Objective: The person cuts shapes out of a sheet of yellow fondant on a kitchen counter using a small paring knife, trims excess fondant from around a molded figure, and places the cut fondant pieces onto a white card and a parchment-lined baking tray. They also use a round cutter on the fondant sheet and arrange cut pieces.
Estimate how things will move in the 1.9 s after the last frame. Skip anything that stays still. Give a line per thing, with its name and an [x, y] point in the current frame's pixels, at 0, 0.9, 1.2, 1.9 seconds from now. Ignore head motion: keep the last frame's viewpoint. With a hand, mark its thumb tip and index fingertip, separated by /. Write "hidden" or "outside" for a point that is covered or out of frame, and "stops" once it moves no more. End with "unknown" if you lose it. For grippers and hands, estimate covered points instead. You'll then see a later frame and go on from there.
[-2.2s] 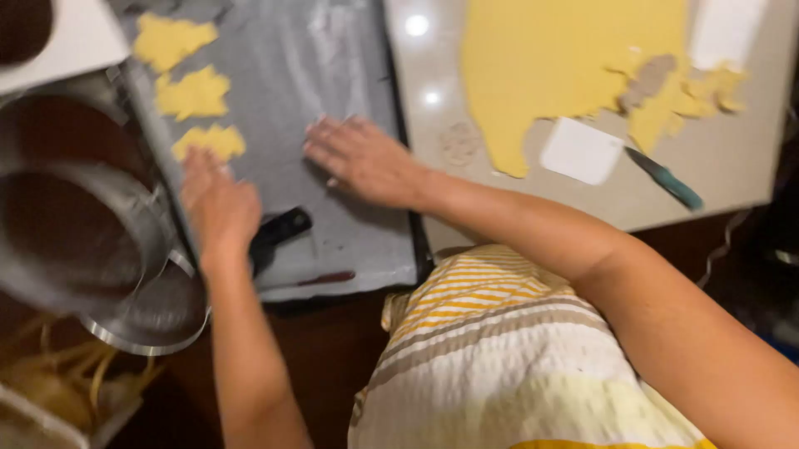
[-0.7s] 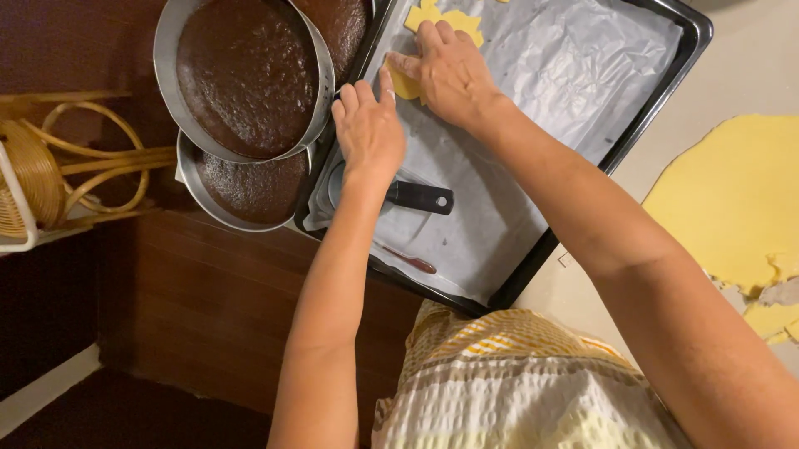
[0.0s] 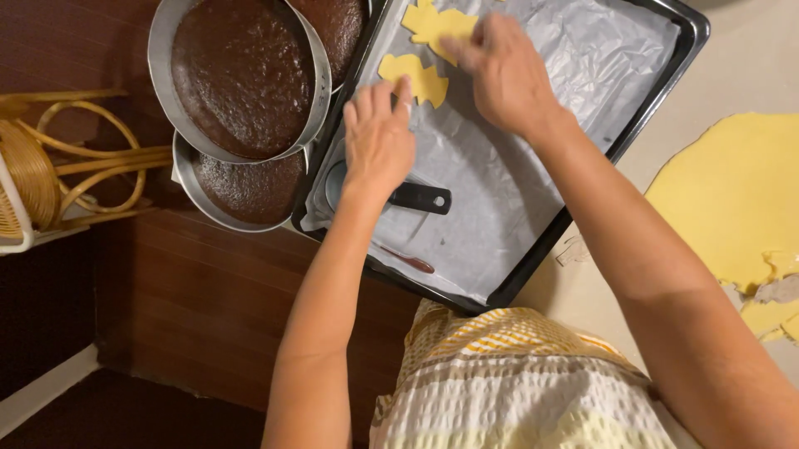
black measuring cup: [390, 193] [345, 189] [343, 165] [464, 124]
clear plastic container: [399, 224] [375, 209] [369, 182] [445, 150]
yellow fondant cut-out figure: [413, 79] [393, 67] stops
left hand: [399, 130]/[402, 76] [340, 195]/[321, 163] [366, 233]/[350, 222] [459, 252]/[456, 226]
right hand: [469, 61]/[445, 38] [437, 194]/[430, 165] [414, 161]/[419, 157] [547, 143]/[548, 149]

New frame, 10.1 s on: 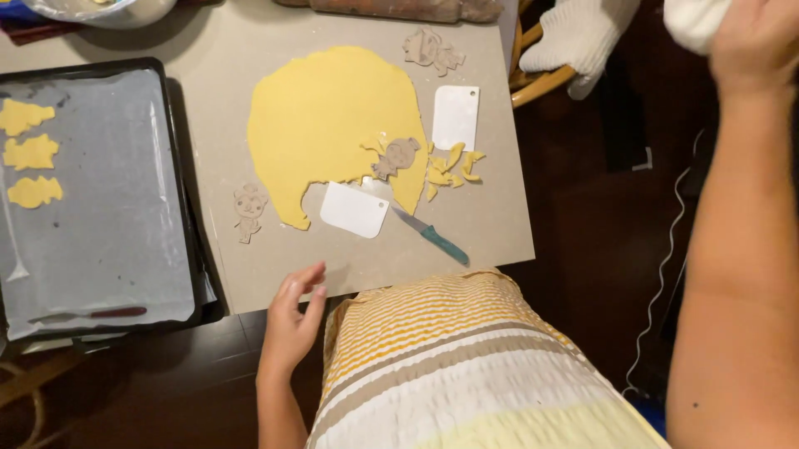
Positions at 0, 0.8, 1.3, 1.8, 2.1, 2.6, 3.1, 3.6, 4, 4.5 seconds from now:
cardboard figure template with topknot: [248, 211] [248, 211] [248, 211] [248, 211] [248, 211] [247, 212] [268, 189] [256, 188] [257, 190] [239, 190]
brown cardboard figure template: [396, 157] [397, 164] [442, 57] [433, 53] [433, 53] [433, 53] hidden hidden hidden hidden
white cloth: [694, 22] [576, 70] stops
small yellow fondant scrap: [372, 146] [372, 146] [372, 146] [372, 146] [372, 145] [450, 159] hidden hidden hidden hidden
left hand: [326, 288]/[325, 263] [311, 275]/[311, 253] [304, 271]/[305, 253] [296, 284]/[296, 269] [279, 239]/[253, 220] [270, 232]/[255, 220] [280, 207]/[278, 199] [272, 204]/[267, 197] [272, 204]/[261, 197] [250, 198]/[243, 183]
right hand: [724, 22]/[703, 26] [392, 187]/[403, 162] [474, 80]/[464, 75] [399, 136]/[397, 116] [387, 147]/[388, 135] [450, 194]/[455, 177] [432, 255]/[433, 229] stops

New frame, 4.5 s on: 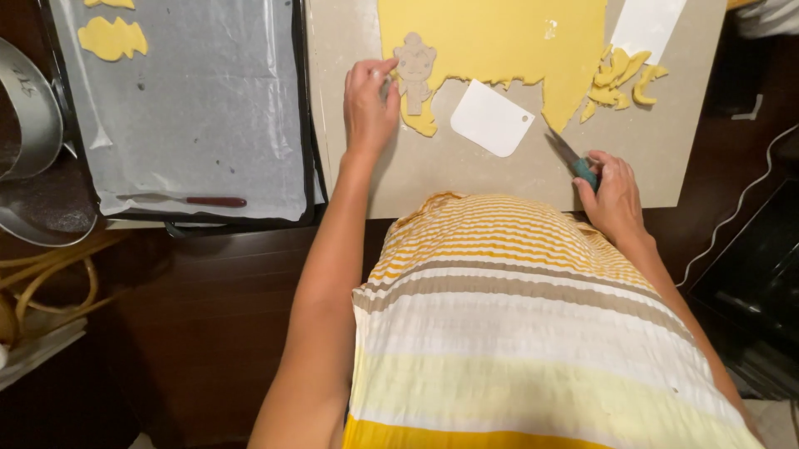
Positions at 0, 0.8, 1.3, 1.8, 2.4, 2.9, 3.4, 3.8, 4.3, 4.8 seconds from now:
teal-handled paring knife: [574, 161] [587, 156] [576, 170] [577, 158] [589, 135] [523, 46] [558, 90] [555, 120] [557, 117] [551, 122]
cardboard figure template with topknot: [415, 70] [430, 62] [423, 64] [415, 55] [413, 61] [424, 59] [431, 66] [425, 66] [418, 48] [417, 49]
left hand: [395, 84]/[392, 64] [436, 102]/[434, 55] [416, 91]/[417, 44] [454, 118]/[428, 64] [471, 142]/[445, 84] [457, 124]/[443, 81] [434, 105]/[421, 32] [429, 101]/[411, 20] [436, 89]/[402, 8] [426, 107]/[396, 16]
right hand: [579, 183]/[593, 154] [591, 177]/[602, 154] [584, 188]/[594, 166] [585, 179]/[595, 154] [590, 155]/[598, 134] [531, 62]/[533, 41] [562, 105]/[568, 88] [559, 135]/[564, 119] stops

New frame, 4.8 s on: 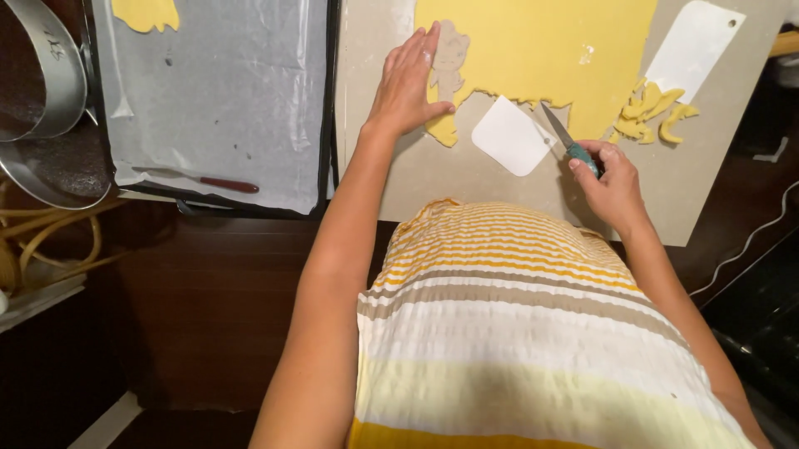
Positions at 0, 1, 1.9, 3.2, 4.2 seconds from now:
teal-handled paring knife: [571, 145] [551, 142] [552, 142] [462, 26] [510, 34]
cardboard figure template with topknot: [449, 57] [451, 58] [458, 58] [451, 76] [462, 75]
left hand: [451, 115]/[435, 23] [449, 110]/[436, 27] [454, 105]/[443, 24] [442, 105]/[430, 86] [444, 107]/[434, 67]
right hand: [575, 163]/[580, 147] [558, 160]/[559, 142] [556, 159]/[560, 140] [451, 50]/[464, 27] [488, 46]/[493, 48]

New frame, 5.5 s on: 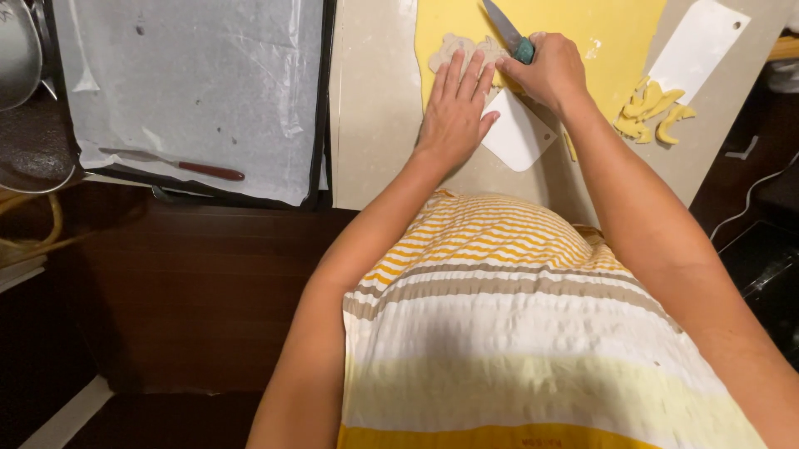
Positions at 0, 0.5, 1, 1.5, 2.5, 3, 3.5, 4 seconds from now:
teal-handled paring knife: [517, 42] [505, 23] [492, 2] [512, 43] [512, 31] [465, 37] [457, 35] [448, 32]
left hand: [497, 113]/[490, 64] [497, 116]/[489, 63] [490, 104]/[481, 55] [461, 88]/[456, 40] [508, 118]/[491, 66] [514, 121]/[492, 63] stops
right hand: [500, 64]/[528, 66] [525, 5]/[546, 10] [500, 23]/[520, 11] [504, 63]/[517, 45] [511, 49]/[515, 30] [498, 41]/[485, 31] unknown

